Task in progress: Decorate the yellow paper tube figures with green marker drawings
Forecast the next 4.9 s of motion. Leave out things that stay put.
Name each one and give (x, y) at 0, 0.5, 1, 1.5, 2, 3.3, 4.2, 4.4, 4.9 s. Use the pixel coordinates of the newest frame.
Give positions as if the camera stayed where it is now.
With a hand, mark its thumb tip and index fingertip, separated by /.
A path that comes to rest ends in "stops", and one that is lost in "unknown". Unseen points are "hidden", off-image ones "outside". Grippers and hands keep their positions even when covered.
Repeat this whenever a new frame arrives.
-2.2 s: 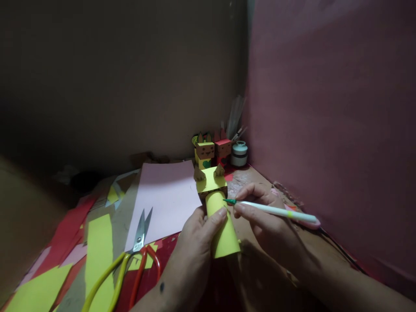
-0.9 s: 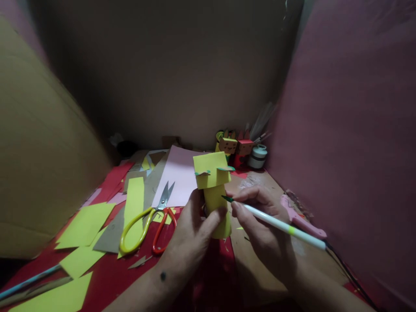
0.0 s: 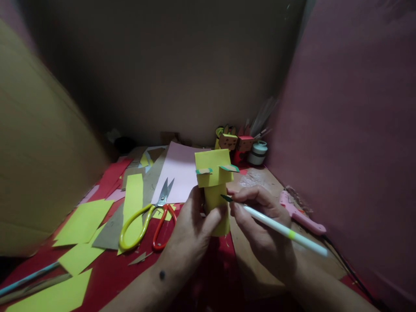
white marker with green tip: (274, 224) (272, 225) (270, 227) (266, 225) (263, 225) (276, 235) (276, 221) (274, 221) (273, 221)
left hand: (232, 201)/(222, 186) (229, 204)/(222, 186) (227, 201)/(221, 188) (230, 204)/(223, 186) (231, 203)/(225, 186) (224, 221)/(225, 192) (236, 214)/(226, 195) stops
right hand: (231, 206)/(233, 204) (229, 203)/(231, 204) (228, 203)/(232, 204) (225, 205)/(228, 205) (223, 207)/(224, 206) (234, 213)/(236, 223) (234, 204)/(237, 203) stops

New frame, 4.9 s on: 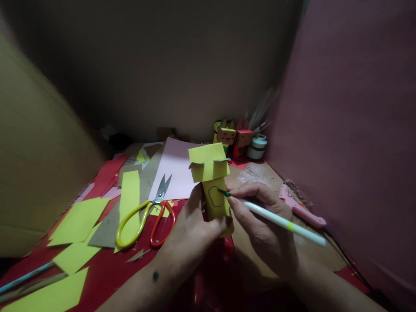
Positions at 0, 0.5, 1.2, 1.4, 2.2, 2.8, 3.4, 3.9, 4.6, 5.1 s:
white marker with green tip: (272, 217) (274, 215) (279, 218) (283, 217) (279, 217) (282, 221) (285, 221) (280, 218) (283, 224) (286, 229)
left hand: (236, 210)/(223, 190) (233, 212)/(222, 191) (233, 213)/(221, 191) (234, 214)/(223, 192) (232, 215)/(223, 194) (231, 216)/(223, 192) (232, 215)/(224, 191) stops
right hand: (229, 201)/(233, 200) (232, 196)/(236, 197) (235, 199)/(240, 203) (237, 197)/(241, 201) (235, 198)/(240, 201) (237, 202)/(242, 209) (238, 202)/(244, 208) (235, 199)/(243, 205) (236, 205)/(243, 215) (236, 211)/(246, 223)

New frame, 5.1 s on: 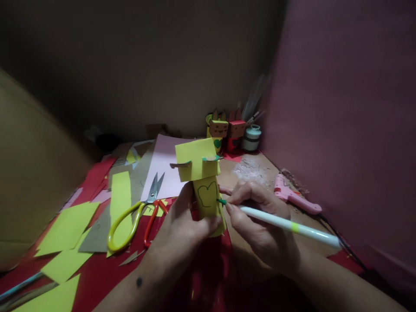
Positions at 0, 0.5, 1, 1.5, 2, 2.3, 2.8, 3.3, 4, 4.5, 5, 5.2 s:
white marker with green tip: (278, 221) (279, 229) (276, 231) (271, 238) (268, 238) (272, 240) (281, 241) (288, 236) (291, 219) (287, 221) (289, 225) (288, 221)
left hand: (226, 210)/(218, 186) (223, 213)/(218, 188) (229, 211)/(222, 187) (230, 205)/(221, 187) (221, 212)/(221, 186) (219, 216)/(220, 187) (218, 217)/(220, 188) (215, 215)/(219, 190) (220, 215)/(223, 191) stops
right hand: (227, 206)/(236, 218) (226, 211)/(234, 222) (224, 213)/(232, 225) (217, 215)/(222, 223) (218, 215)/(223, 226) (221, 215)/(226, 229) (225, 216)/(230, 229) (229, 212)/(238, 224) (235, 200)/(241, 205) (233, 202)/(237, 209) (232, 206)/(238, 214) (232, 202)/(237, 207)

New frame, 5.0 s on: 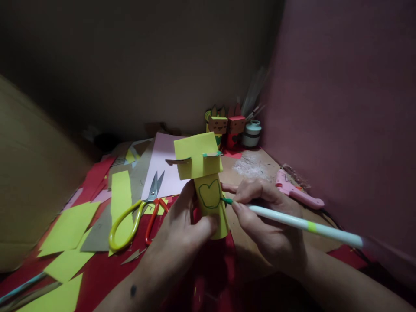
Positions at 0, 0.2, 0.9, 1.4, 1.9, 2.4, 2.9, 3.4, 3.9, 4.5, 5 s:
white marker with green tip: (291, 221) (290, 217) (288, 217) (284, 213) (287, 215) (285, 215) (285, 215) (289, 221) (290, 220) (293, 224) (293, 230)
right hand: (232, 203)/(238, 211) (231, 199)/(237, 204) (232, 199)/(237, 206) (229, 195)/(238, 199) (229, 195)/(239, 201) (229, 195)/(239, 201) (229, 195)/(238, 202) (231, 199)/(238, 209) (232, 199)/(239, 209) (232, 203)/(243, 217) (231, 209)/(240, 222)

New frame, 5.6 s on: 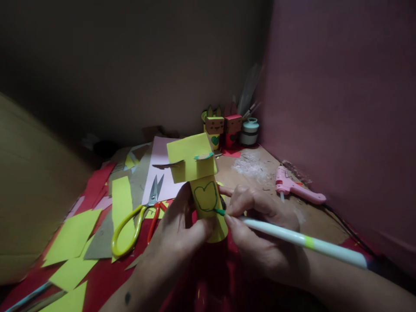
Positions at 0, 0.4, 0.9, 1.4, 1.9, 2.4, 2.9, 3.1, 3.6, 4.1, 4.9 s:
white marker with green tip: (290, 236) (296, 229) (290, 224) (290, 225) (287, 221) (285, 219) (285, 219) (287, 221) (287, 220) (288, 222) (285, 223)
left hand: (220, 211)/(218, 185) (224, 216)/(222, 187) (224, 218)/(223, 189) (223, 217)/(223, 188) (224, 218)/(223, 184) (225, 218)/(224, 183) (226, 219)/(225, 182) (226, 218)/(224, 183) (226, 218)/(223, 183) (224, 219)/(224, 185) (222, 215)/(222, 189)
right hand: (225, 215)/(235, 231) (229, 209)/(242, 224) (228, 205)/(237, 218) (229, 205)/(239, 219) (225, 199)/(234, 205) (227, 199)/(235, 204) (226, 198)/(235, 202) (228, 200)/(235, 206) stops

